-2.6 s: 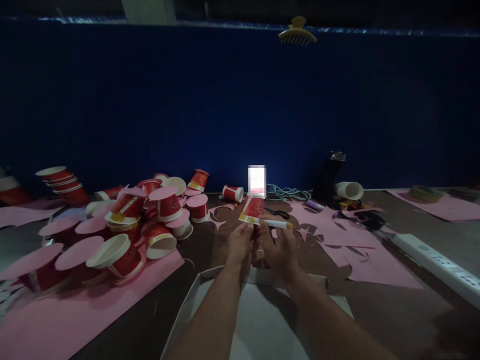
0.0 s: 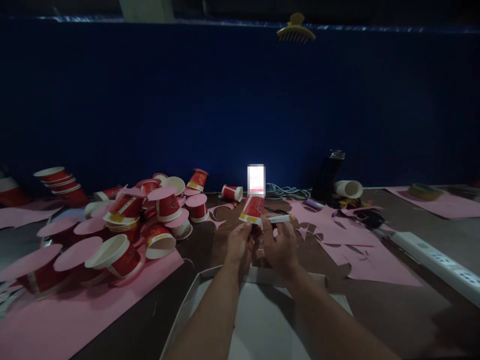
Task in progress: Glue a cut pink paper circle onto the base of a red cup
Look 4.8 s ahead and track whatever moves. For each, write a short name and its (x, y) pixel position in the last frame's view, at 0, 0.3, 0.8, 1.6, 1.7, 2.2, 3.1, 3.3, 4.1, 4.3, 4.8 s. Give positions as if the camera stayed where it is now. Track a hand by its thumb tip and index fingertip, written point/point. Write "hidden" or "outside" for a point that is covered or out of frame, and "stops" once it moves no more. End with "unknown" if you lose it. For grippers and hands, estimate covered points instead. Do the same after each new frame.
red paper cup: (252, 208) (252, 209) (250, 208) (246, 205) (247, 204) (258, 206) (261, 209) (260, 211) (252, 206) (252, 206) (241, 211)
white glue pen with orange end: (280, 218) (279, 220) (284, 221) (278, 223) (277, 224) (288, 227) (289, 228) (288, 230) (288, 229) (288, 229) (284, 222)
left hand: (255, 221)/(255, 223) (255, 220)/(254, 223) (248, 221)/(251, 220) (248, 218)/(249, 219) (250, 218)/(250, 219) (262, 222)/(262, 223) (249, 218)/(249, 218) (264, 228)/(261, 219) (257, 220)/(256, 216) (251, 219)/(251, 217) (241, 217)/(239, 217)

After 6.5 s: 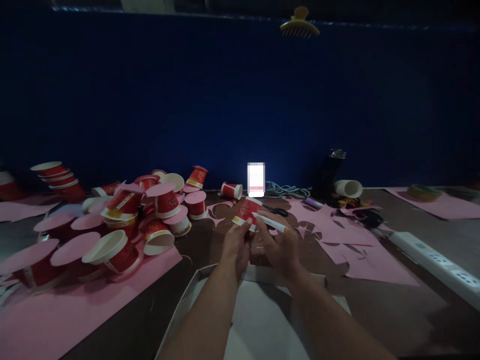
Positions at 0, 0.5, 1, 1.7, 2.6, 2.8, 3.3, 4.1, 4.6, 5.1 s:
white glue pen with orange end: (271, 222) (284, 218) (281, 220) (278, 221) (276, 221) (275, 222) (264, 227) (270, 222) stops
left hand: (253, 220)/(250, 217) (244, 219)/(245, 216) (240, 219)/(242, 216) (238, 218)/(238, 217) (241, 218)/(240, 215) (242, 218)/(242, 214) (244, 219)/(245, 217) stops
right hand: (260, 222)/(257, 214) (270, 217)/(267, 210) (265, 219)/(264, 212) (263, 220)/(260, 215) (260, 221)/(258, 216) (259, 222)/(257, 216) (255, 225)/(250, 215) (261, 220)/(257, 209) unknown

